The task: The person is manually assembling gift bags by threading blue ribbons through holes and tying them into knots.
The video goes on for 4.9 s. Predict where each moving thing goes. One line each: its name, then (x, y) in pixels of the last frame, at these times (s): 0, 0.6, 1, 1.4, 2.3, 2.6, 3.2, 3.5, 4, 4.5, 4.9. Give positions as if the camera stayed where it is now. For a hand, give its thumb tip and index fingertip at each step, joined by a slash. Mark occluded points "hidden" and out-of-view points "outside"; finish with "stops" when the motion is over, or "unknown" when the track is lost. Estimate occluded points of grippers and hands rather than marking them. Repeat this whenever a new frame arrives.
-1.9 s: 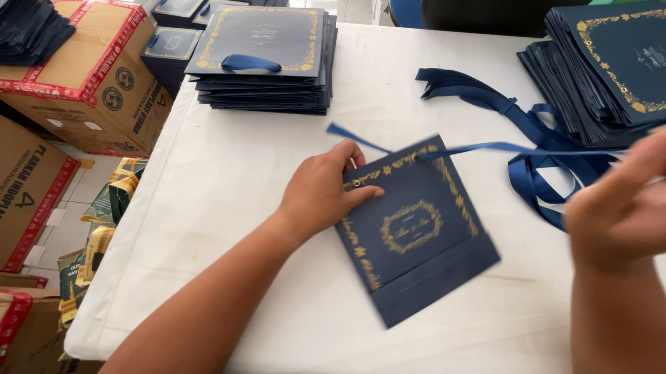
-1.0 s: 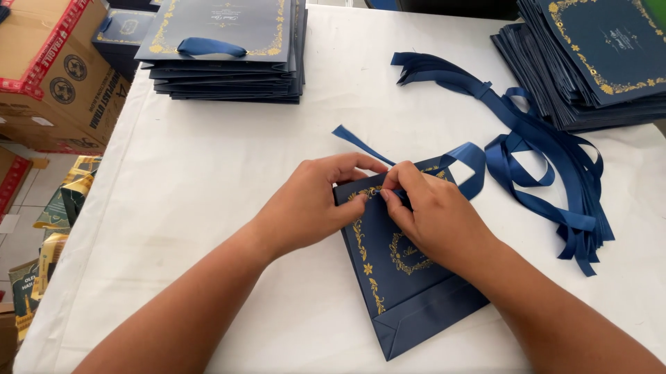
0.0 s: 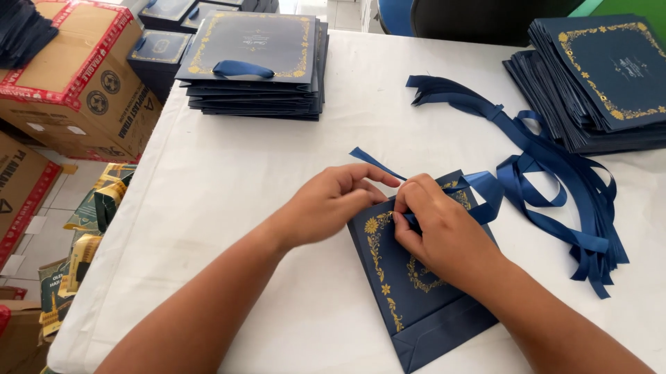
navy gift bag with gold border: (429, 270) (427, 270) (423, 270) (403, 296) (404, 299) (409, 298) (396, 295) (392, 299) (386, 295) stops
blue satin ribbon: (481, 187) (469, 186) (467, 186) (377, 224) (392, 243) (387, 240) (384, 239) (379, 231) stops
left hand: (372, 199)/(400, 186) (371, 219)/(392, 199) (373, 215)/(392, 195) (317, 152)/(323, 137) (357, 196)/(344, 203) (357, 176)/(347, 179) (352, 198)/(340, 203) (348, 192)/(339, 194) (363, 181)/(346, 177) (372, 152)/(365, 146) (370, 146)/(364, 117)
right hand: (395, 209)/(405, 213) (391, 223)/(400, 226) (390, 222)/(397, 223) (380, 241)/(383, 221) (400, 209)/(400, 204) (416, 170)/(421, 170) (413, 200)/(419, 202) (412, 196)/(417, 196) (398, 183)/(411, 170) (401, 162)/(398, 153) (393, 153)/(394, 149)

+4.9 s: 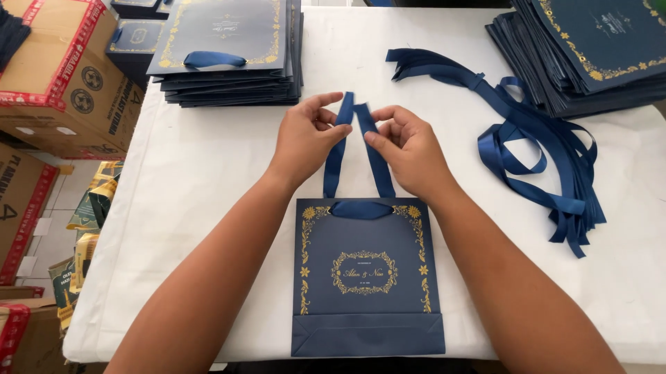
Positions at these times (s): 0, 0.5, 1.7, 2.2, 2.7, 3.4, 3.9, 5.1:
blue satin ribbon: (361, 208) (360, 185) (363, 180) (362, 180) (362, 182) (353, 171) (345, 171) (342, 161)
left hand: (347, 129)/(340, 100) (351, 136)/(353, 133) (344, 121)/(355, 117) (353, 142)/(355, 125) (350, 131)/(354, 129) (319, 106)/(331, 105) (314, 105)/(325, 110) (334, 148)/(335, 101)
right hand: (369, 134)/(370, 130) (355, 132)/(362, 135) (359, 123)/(356, 133) (348, 135)/(350, 145) (349, 137)/(350, 144) (347, 157)/(351, 145) (353, 150)/(344, 163) (335, 142)/(337, 144)

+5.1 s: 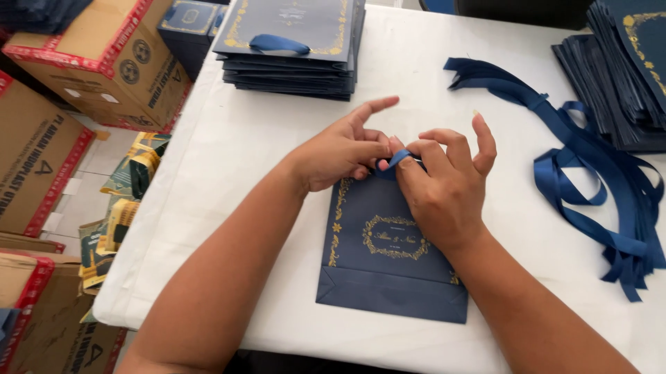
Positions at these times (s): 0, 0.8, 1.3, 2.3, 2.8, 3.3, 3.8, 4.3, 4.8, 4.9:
blue satin ribbon: (395, 163) (402, 154) (403, 153) (403, 157) (404, 157) (406, 158) (416, 153) (419, 155) (412, 159) (413, 161)
left hand: (389, 148)/(395, 101) (394, 146)/(400, 99) (387, 152)/(389, 101) (401, 139)/(403, 63) (400, 139)/(402, 67) (403, 143)/(397, 53) (403, 130)/(388, 98) (416, 138)/(420, 136) (404, 129)/(408, 132) (406, 131)/(409, 134)
right hand: (395, 142)/(396, 144) (404, 142)/(403, 147) (401, 143)/(408, 162) (408, 146)/(407, 147) (409, 148)/(406, 150) (406, 149)/(405, 119) (428, 135)/(425, 133) (423, 139)/(427, 135) (424, 139)/(419, 139) (423, 141)/(420, 139)

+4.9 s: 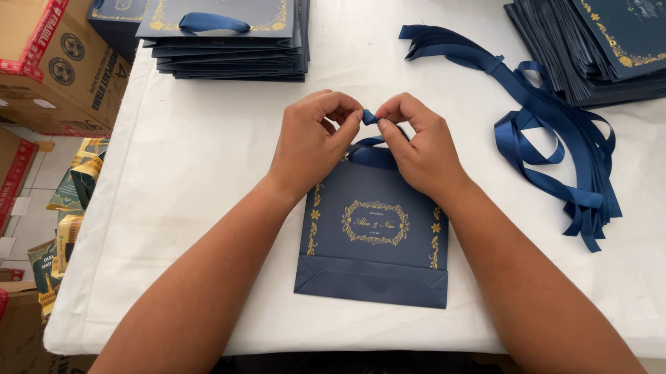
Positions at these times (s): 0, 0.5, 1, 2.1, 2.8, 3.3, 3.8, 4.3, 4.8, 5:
navy gift bag with gold border: (375, 226) (375, 226) (375, 226) (375, 226) (375, 226) (375, 226) (375, 226) (375, 226) (392, 224) (471, 229)
blue satin ribbon: (373, 143) (370, 146) (371, 144) (374, 149) (373, 152) (370, 154) (373, 155) (375, 154) (402, 135) (505, 153)
left hand: (362, 113)/(365, 116) (359, 112)/(362, 117) (359, 111)/(363, 115) (365, 107)/(369, 111) (361, 109)/(361, 110) (373, 129)/(376, 103) (367, 128)/(370, 119) (363, 117)/(361, 111) (361, 150)/(358, 144) (406, 187)/(406, 173)
right hand: (381, 121)/(378, 120) (378, 123)/(376, 121) (376, 124)/(374, 119) (384, 113)/(377, 115) (380, 114)/(373, 119) (378, 117)/(371, 123) (380, 120)/(375, 125) (371, 120)/(374, 118) (454, 80)/(452, 79) (634, 85)/(625, 76)

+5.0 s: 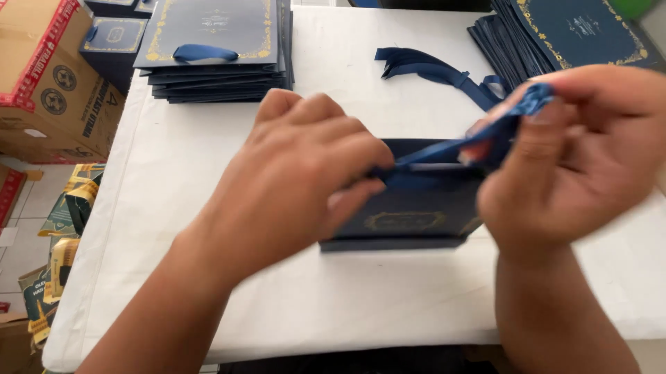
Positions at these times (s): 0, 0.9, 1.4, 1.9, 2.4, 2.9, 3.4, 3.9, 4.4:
navy gift bag with gold border: (401, 203) (434, 229) (452, 241) (450, 239) (458, 172) (465, 93) outside (197, 17) (222, 26)
blue satin ribbon: (453, 154) (428, 232) (439, 237) (457, 226) (426, 100) (358, 11) (146, 30) (198, 39) hidden
left hand: (378, 188)/(376, 176) (428, 267)/(381, 237) (432, 259)/(409, 215) (407, 234)/(371, 174) (366, 142)/(353, 107) (244, 99)/(326, 124) outside (170, 31)/(105, 12) (267, 56)/(238, 14)
right hand: (537, 94)/(534, 87) (431, 293)/(457, 232) (464, 271)/(481, 209) (517, 245)/(508, 187) (611, 240)/(556, 160) (467, 156)/(476, 120) (335, 90)/(362, 35) (328, 119)/(345, 67) (325, 123)/(338, 75)

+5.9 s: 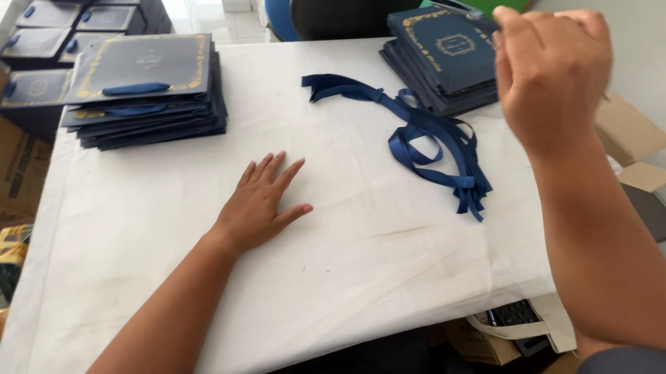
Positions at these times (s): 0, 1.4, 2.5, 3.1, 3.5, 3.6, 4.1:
navy gift bag with gold border: (489, 21) (330, 241) stops
blue satin ribbon: hidden (409, 105) (392, 179) (388, 182) (392, 171) (396, 170) (392, 175)
left hand: (308, 205)/(302, 162) (324, 235)/(322, 179) (302, 206)/(285, 215) (320, 201)/(306, 207) (302, 182)/(305, 187) (304, 183)/(302, 170) (308, 190)/(305, 188)
right hand: (495, 32)/(490, 17) (397, 103)/(404, 109) (466, 145)/(484, 155) (305, 202)/(297, 178) (319, 193)/(319, 184) (321, 186)/(320, 184) (320, 187)/(321, 188)

